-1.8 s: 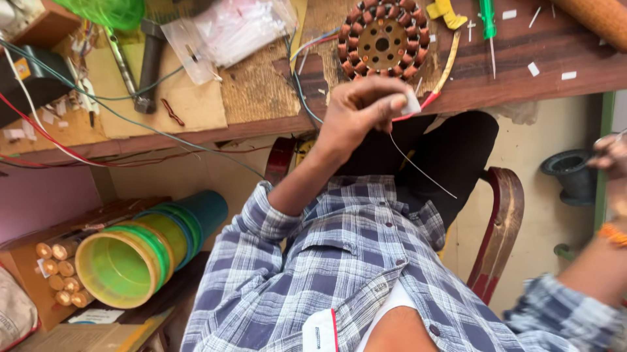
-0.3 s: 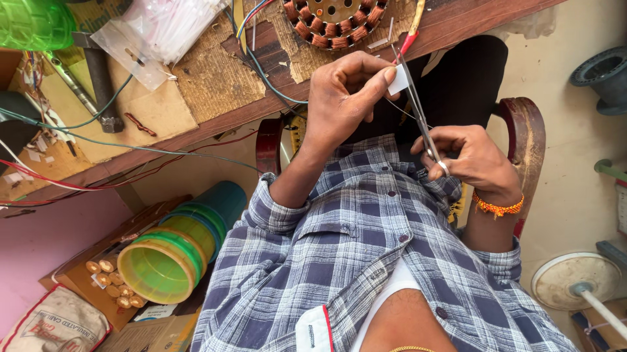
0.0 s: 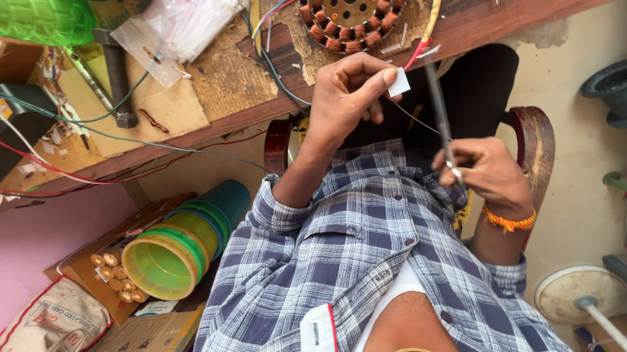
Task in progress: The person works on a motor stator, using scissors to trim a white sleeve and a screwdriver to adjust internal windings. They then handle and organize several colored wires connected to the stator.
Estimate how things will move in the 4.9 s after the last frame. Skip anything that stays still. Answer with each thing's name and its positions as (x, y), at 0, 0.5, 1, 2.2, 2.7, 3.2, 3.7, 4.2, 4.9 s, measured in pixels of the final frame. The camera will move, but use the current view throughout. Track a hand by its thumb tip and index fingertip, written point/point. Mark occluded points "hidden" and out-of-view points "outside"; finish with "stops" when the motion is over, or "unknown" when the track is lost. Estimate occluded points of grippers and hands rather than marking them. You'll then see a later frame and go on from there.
metal scissors: (443, 125) (523, 69) (542, 79) (429, 125) (427, 109) (400, 127) (404, 130) stops
small white insulation sleeve piece: (398, 82) (424, 82) (426, 107) (379, 66) (381, 68) (376, 78) (383, 79) stops
left hand: (390, 70)/(395, 70) (419, 86)/(417, 79) (420, 107)/(429, 77) (370, 60)/(376, 54) (371, 69)/(375, 51) (368, 75)/(370, 67) (376, 74)/(379, 70) stops
right hand: (441, 178)/(441, 165) (428, 90)/(452, 67) (443, 116)/(458, 92) (414, 176)/(415, 158) (400, 177)/(398, 135) (391, 187)/(392, 165) (395, 193)/(395, 172) (396, 193)/(398, 174) (398, 199)/(396, 179)

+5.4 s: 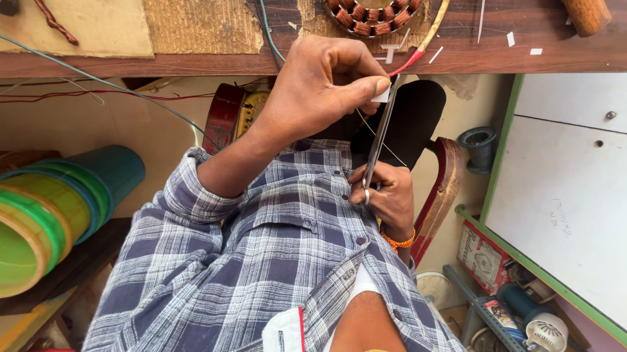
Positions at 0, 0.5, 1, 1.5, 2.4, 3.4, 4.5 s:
metal scissors: (378, 142) (527, 33) outside stops
small white insulation sleeve piece: (381, 93) (332, 66) (368, 98) (392, 110) (389, 96) (369, 103) (369, 82)
left hand: (382, 78)/(383, 78) (324, 72)/(329, 48) (355, 100)/(358, 92) (385, 110)/(387, 97) (385, 101)/(389, 84) (362, 105)/(366, 94) (358, 82)/(364, 71)
right hand: (347, 197)/(353, 180) (495, 82)/(527, 54) (397, 97)/(407, 74) (391, 107)/(405, 109) (391, 96)/(392, 92) (373, 102)/(382, 100) (371, 80)/(377, 70)

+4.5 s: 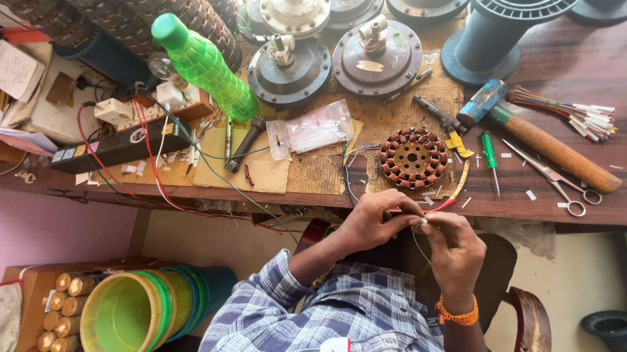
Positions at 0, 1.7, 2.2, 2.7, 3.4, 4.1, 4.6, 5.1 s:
small white insulation sleeve piece: (423, 222) hidden hidden (560, 301) (488, 257) (431, 186) (423, 192) (424, 188)
copper-wound motor stator with leads: (412, 157) (412, 157) (412, 157) (412, 157) (415, 163) (425, 175) (428, 184) (428, 176)

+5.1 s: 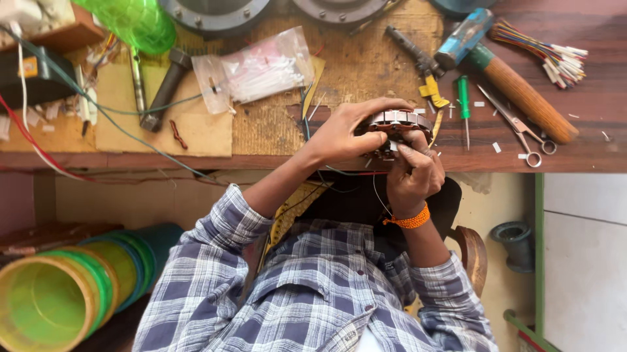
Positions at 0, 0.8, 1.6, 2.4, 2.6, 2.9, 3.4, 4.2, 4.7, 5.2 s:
small white insulation sleeve piece: (394, 147) (427, 149) (410, 132) (422, 143) (417, 139) (419, 141) (429, 146) hidden hidden hidden
copper-wound motor stator with leads: (394, 129) (394, 137) (397, 128) (408, 134) (407, 133) (412, 135) (421, 136) (434, 136) (421, 127) (392, 134)
left hand: (387, 138)/(406, 106) (394, 153)/(404, 118) (398, 141)/(404, 108) (409, 148)/(415, 113) (406, 146)/(413, 113) (411, 147)/(416, 115) (426, 151)/(429, 120) (432, 149)/(437, 119) (422, 146)/(431, 114) (391, 156)/(403, 114)
right hand: (397, 142)/(406, 146) (427, 148)/(437, 148) (421, 133)/(424, 129) (437, 141)/(432, 142) (429, 143)/(429, 142) (430, 145)/(427, 143) (440, 149)/(429, 144) (452, 153)/(441, 146) (438, 142)/(432, 134) (420, 145)/(423, 121)

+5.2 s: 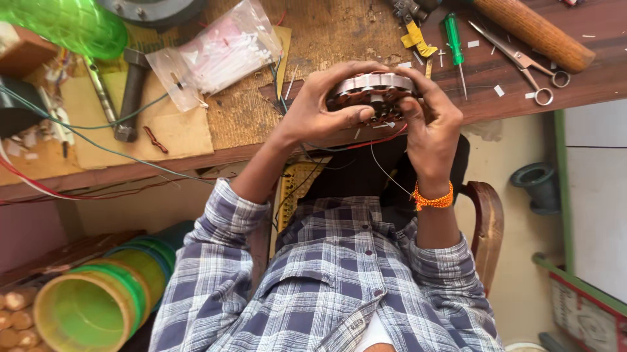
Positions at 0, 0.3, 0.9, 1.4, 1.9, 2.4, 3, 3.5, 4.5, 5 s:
copper-wound motor stator with leads: (372, 93) (358, 101) (362, 107) (365, 110) (362, 103) (361, 112) (360, 91) (346, 105) (350, 101) (346, 113)
left hand: (372, 118)/(379, 68) (360, 115)/(357, 78) (360, 126)/(360, 83) (362, 127)/(364, 84) (363, 119)/(365, 87) (358, 127)/(364, 95) (353, 109)/(354, 68) (341, 117)/(345, 85) (343, 108)/(344, 81) (343, 128)/(342, 87)
right hand: (400, 99)/(403, 71) (375, 104)/(387, 75) (381, 114)/(388, 81) (369, 122)/(378, 84) (364, 112)/(381, 81) (362, 115)/(383, 87) (371, 100)/(394, 58) (353, 114)/(371, 83) (358, 109)/(376, 76) (355, 119)/(367, 90)

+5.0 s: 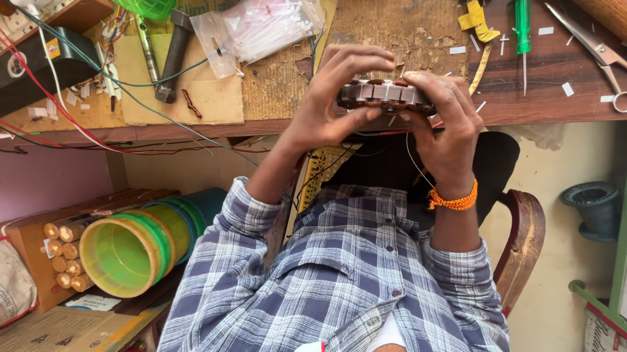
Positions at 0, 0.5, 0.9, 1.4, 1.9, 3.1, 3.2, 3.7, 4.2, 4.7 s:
copper-wound motor stator with leads: (386, 97) (385, 94) (388, 100) (391, 96) (389, 97) (383, 76) (382, 80) (379, 81) (392, 77) (378, 66)
left hand: (381, 113)/(386, 67) (380, 109)/(366, 61) (388, 121)/(386, 78) (398, 114)/(395, 70) (397, 116)/(393, 78) (388, 95)/(381, 53) (388, 99)/(380, 62) (368, 103)/(365, 63) (389, 96)/(384, 56) (380, 87)/(373, 41)
right hand: (395, 105)/(414, 74) (396, 104)/(413, 73) (400, 107)/(416, 75) (400, 105)/(423, 67) (394, 106)/(414, 67) (392, 88)/(404, 56) (391, 90)/(403, 59) (391, 89)/(403, 60) (396, 85)/(411, 55) (522, 56)/(558, 17)

